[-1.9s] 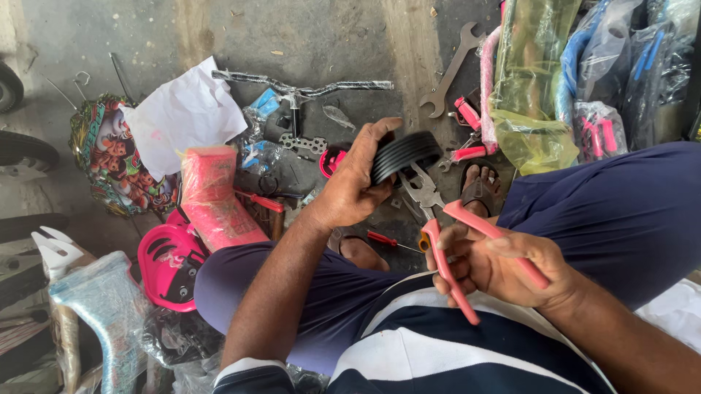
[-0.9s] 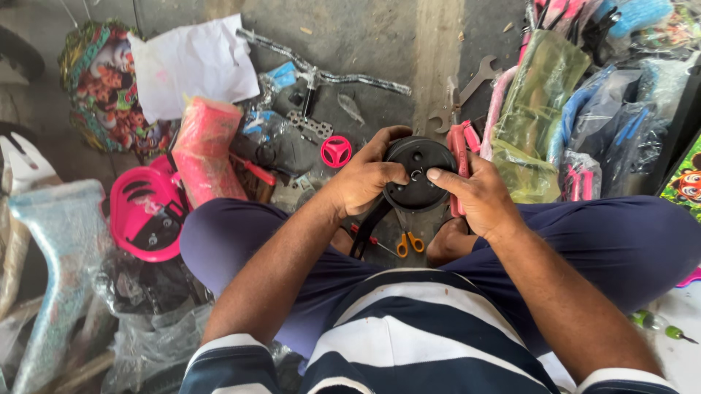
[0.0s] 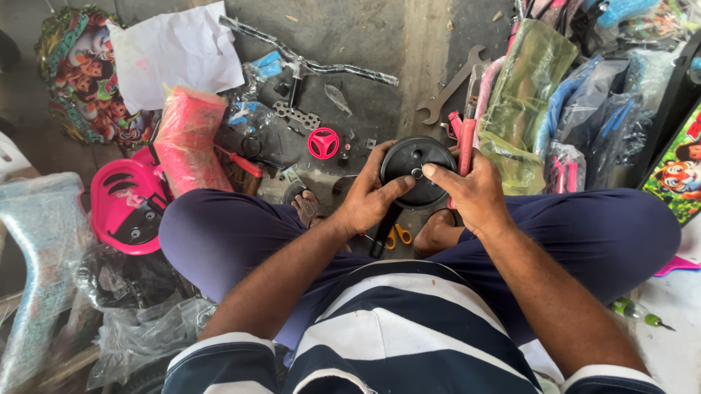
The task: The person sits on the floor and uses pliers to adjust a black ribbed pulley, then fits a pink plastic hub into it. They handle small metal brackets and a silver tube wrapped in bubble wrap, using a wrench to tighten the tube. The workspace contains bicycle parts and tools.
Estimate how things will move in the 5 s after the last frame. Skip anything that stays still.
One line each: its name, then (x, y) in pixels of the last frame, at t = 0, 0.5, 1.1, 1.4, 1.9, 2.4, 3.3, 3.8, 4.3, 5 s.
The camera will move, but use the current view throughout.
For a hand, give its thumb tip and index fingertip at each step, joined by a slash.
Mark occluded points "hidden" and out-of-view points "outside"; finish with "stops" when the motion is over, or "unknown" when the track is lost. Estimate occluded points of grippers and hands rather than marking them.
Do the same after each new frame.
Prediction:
black ribbed wheel with bracket arm: (418, 172) (418, 172) (408, 157) (409, 151) (409, 153) (411, 152) (406, 145) (396, 144) (406, 147) (409, 153)
pink-handled pliers: (467, 137) (456, 147) (479, 188) (473, 196) (467, 197) (478, 191) (466, 184) (461, 187) (463, 186) (460, 202)
left hand: (410, 181)/(404, 146) (408, 179)/(405, 145) (398, 166)/(388, 129) (399, 169)/(390, 124) (398, 176)/(396, 133) (400, 165)/(391, 126) (393, 157)/(383, 119) (383, 154)/(373, 121) (396, 161)/(386, 121) (397, 159)/(384, 124)
right hand: (428, 169)/(439, 160) (431, 172)/(431, 164) (468, 223)/(467, 200) (475, 229)/(482, 198) (470, 234)/(465, 189) (489, 224)/(497, 194) (483, 222)/(466, 177) (462, 224)/(459, 178) (469, 222)/(462, 180) (460, 228)/(469, 212)

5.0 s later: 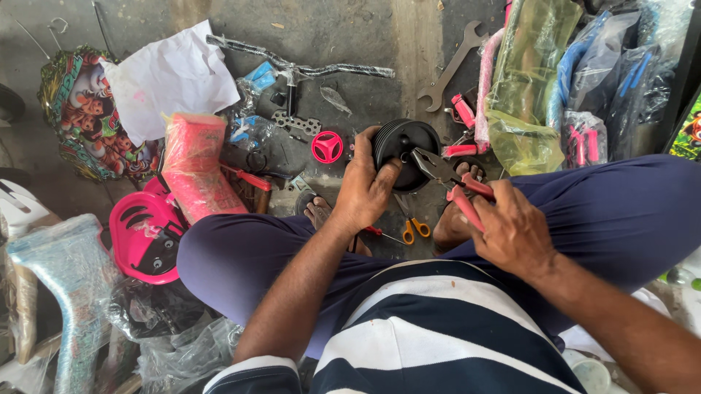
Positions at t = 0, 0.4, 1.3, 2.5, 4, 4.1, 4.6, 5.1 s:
pink-handled pliers: (466, 195) (464, 186) (469, 183) (463, 164) (461, 167) (461, 168) (457, 171) (457, 174)
right hand: (469, 222)/(477, 204) (460, 221)/(466, 191) (475, 220)/(476, 180) (497, 174)/(506, 165) (458, 210)/(464, 160) (457, 208)/(465, 159) (467, 191)/(466, 166) (473, 190)/(480, 174)

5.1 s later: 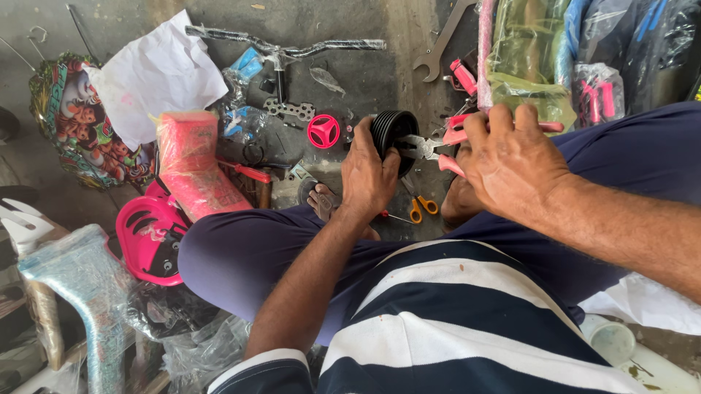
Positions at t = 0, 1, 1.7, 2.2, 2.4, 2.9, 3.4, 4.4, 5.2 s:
black ribbed wheel with bracket arm: (394, 140) (400, 149) (397, 138) (393, 138) (388, 142) (390, 135) (394, 135) (395, 139) (389, 127)
pink-handled pliers: (458, 150) (432, 121) (436, 132) (428, 147) (442, 146) (459, 158) (454, 166) (465, 164) (459, 188)
left hand: (390, 151)/(368, 119) (385, 157)/(379, 113) (398, 154)/(373, 107) (394, 151)/(363, 107) (390, 156)/(364, 108) (391, 155)/(367, 106) (388, 158)/(371, 108) (393, 157)/(377, 111) (387, 149)/(364, 103)
right hand: (476, 165)/(483, 148) (409, 150)/(408, 121) (412, 140)/(408, 125) (410, 145)/(399, 142) (423, 174)/(420, 156) (478, 184)/(472, 159) (467, 189)/(476, 151) (473, 194)/(488, 177) (471, 193)/(462, 212)

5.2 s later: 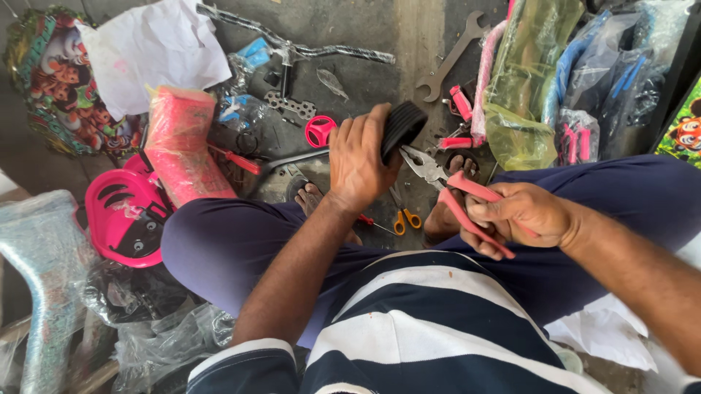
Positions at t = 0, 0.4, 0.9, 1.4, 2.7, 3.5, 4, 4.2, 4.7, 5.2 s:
black ribbed wheel with bracket arm: (403, 129) (390, 133) (387, 141) (394, 146) (404, 143) (402, 139) (406, 141) (405, 136) (400, 122) (401, 115)
pink-handled pliers: (460, 197) (459, 192) (455, 191) (476, 179) (454, 129) (453, 137) (455, 139) (464, 138) (478, 120) (465, 122)
left hand: (396, 151)/(385, 102) (397, 148)/(372, 101) (383, 138)/(373, 109) (392, 166)/(377, 111) (408, 164)/(392, 112) (407, 159)/(388, 111) (411, 162)/(390, 116) (414, 155)/(386, 106) (413, 147)/(386, 97) (415, 138)/(380, 93)
right hand: (472, 204)/(459, 221) (464, 216)/(441, 209) (458, 214)/(440, 204) (477, 230)/(454, 177) (494, 143)/(473, 96) (492, 161)/(475, 121) (492, 153)/(490, 108) (490, 156)/(499, 121) (510, 133)/(511, 89) (492, 141)/(491, 99)

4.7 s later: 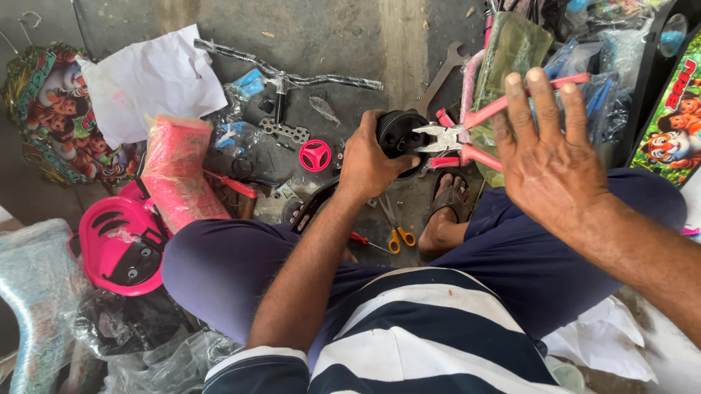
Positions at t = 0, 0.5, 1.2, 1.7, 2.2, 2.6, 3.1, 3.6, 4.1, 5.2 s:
black ribbed wheel with bracket arm: (402, 141) (402, 135) (397, 134) (398, 132) (399, 137) (397, 138) (396, 137) (393, 130) (398, 138) (403, 143)
pink-handled pliers: (476, 137) (464, 139) (460, 138) (462, 128) (459, 131) (459, 133) (462, 139) (470, 156) (476, 159) (473, 164)
left hand: (415, 163)/(387, 118) (416, 155)/(382, 115) (410, 151)/(374, 110) (393, 137)/(374, 107) (395, 141)/(377, 109) (395, 142)/(377, 114) (395, 141)/(375, 112) (386, 136)/(373, 108) (389, 147)/(379, 113) (399, 150)/(395, 116)
right hand: (507, 148)/(506, 108) (491, 156)/(487, 117) (476, 150)/(492, 114) (490, 142)/(489, 98) (487, 143)/(488, 100) (492, 148)/(485, 101) (486, 143)/(497, 107) (480, 191)/(477, 160) (484, 193)/(479, 166) (489, 189)/(487, 167)

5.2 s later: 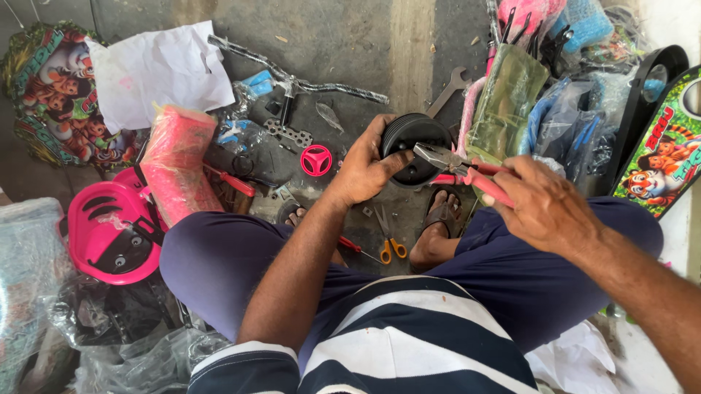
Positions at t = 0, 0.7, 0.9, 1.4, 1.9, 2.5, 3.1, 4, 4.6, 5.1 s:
black ribbed wheel with bracket arm: (415, 150) (413, 150) (410, 149) (405, 145) (401, 144) (398, 143) (400, 139) (408, 141) stops
pink-handled pliers: (480, 176) (491, 170) (491, 150) (468, 145) (460, 146) (456, 146) (477, 153) (474, 148) (473, 147) (473, 140)
left hand: (410, 157)/(409, 124) (408, 155)/(405, 128) (406, 152)/(400, 127) (404, 147)/(391, 124) (400, 145)/(387, 124) (398, 144)/(385, 123) (397, 141)/(389, 119) (409, 144)/(398, 126) (409, 145)/(396, 126) (406, 140)/(395, 122)
right hand: (493, 201)/(493, 180) (495, 200)/(485, 166) (523, 163)/(498, 132) (490, 167)/(477, 127) (477, 164)/(473, 128) (477, 164)/(491, 139) (489, 170)/(490, 136) (488, 171)/(489, 133) (489, 164)/(492, 130) (494, 150)/(507, 112)

